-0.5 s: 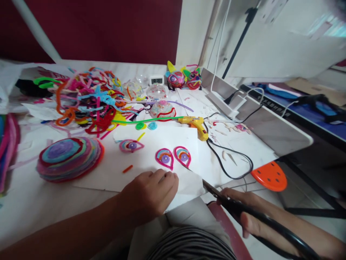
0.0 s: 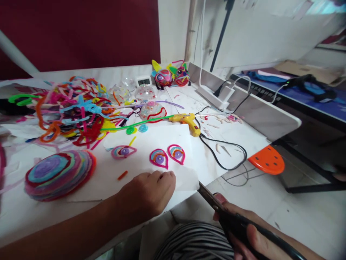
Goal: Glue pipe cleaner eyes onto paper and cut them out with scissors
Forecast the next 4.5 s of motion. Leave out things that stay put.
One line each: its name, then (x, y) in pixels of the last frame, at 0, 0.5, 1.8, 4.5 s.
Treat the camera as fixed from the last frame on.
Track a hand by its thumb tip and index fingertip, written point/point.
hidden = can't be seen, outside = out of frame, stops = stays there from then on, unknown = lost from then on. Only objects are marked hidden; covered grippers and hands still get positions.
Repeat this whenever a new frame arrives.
left hand: (168, 184)/(174, 174) (168, 185)/(175, 177) (169, 192)/(176, 185) (170, 194)/(174, 190)

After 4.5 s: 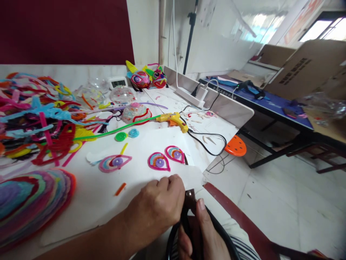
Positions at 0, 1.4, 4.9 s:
black-handled scissors: (191, 209) (239, 190) (224, 180)
white paper sheet with pipe cleaner eyes: (138, 169) (139, 173) (146, 181)
left hand: (174, 190)/(176, 185) (171, 198)/(173, 195) (178, 190)/(165, 182)
right hand: (192, 203)/(186, 245) (249, 188)/(227, 196) (246, 179)/(219, 192)

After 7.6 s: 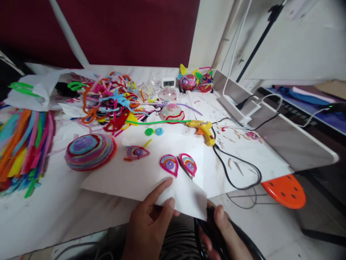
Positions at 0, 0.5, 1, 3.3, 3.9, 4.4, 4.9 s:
black-handled scissors: hidden (204, 222) (209, 214) (210, 193) (214, 187) (215, 181) (220, 182)
white paper sheet with pipe cleaner eyes: (151, 169) (150, 168) (149, 167) (148, 171) (146, 173) (146, 175) (148, 177)
left hand: (175, 197)/(169, 181) (175, 196)/(167, 180) (174, 196)/(167, 180) (166, 202)/(163, 187) (157, 206)/(156, 190) (156, 210)/(155, 193) unknown

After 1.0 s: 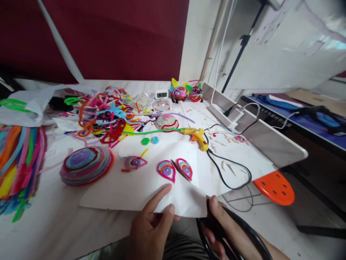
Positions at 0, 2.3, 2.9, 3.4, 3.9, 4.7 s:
black-handled scissors: (209, 215) (208, 195) (211, 189) (211, 183) (216, 183) hidden
white paper sheet with pipe cleaner eyes: (149, 176) (148, 179) (147, 182) (147, 184) (148, 185) (151, 188)
left hand: (175, 201)/(167, 188) (168, 208)/(163, 195) (159, 213)/(157, 199) (159, 218)/(156, 202) unknown
right hand: (208, 195)/(211, 242) (205, 179)/(196, 201) (208, 178)/(197, 192) (211, 176)/(203, 194) (220, 179)/(208, 195) unknown

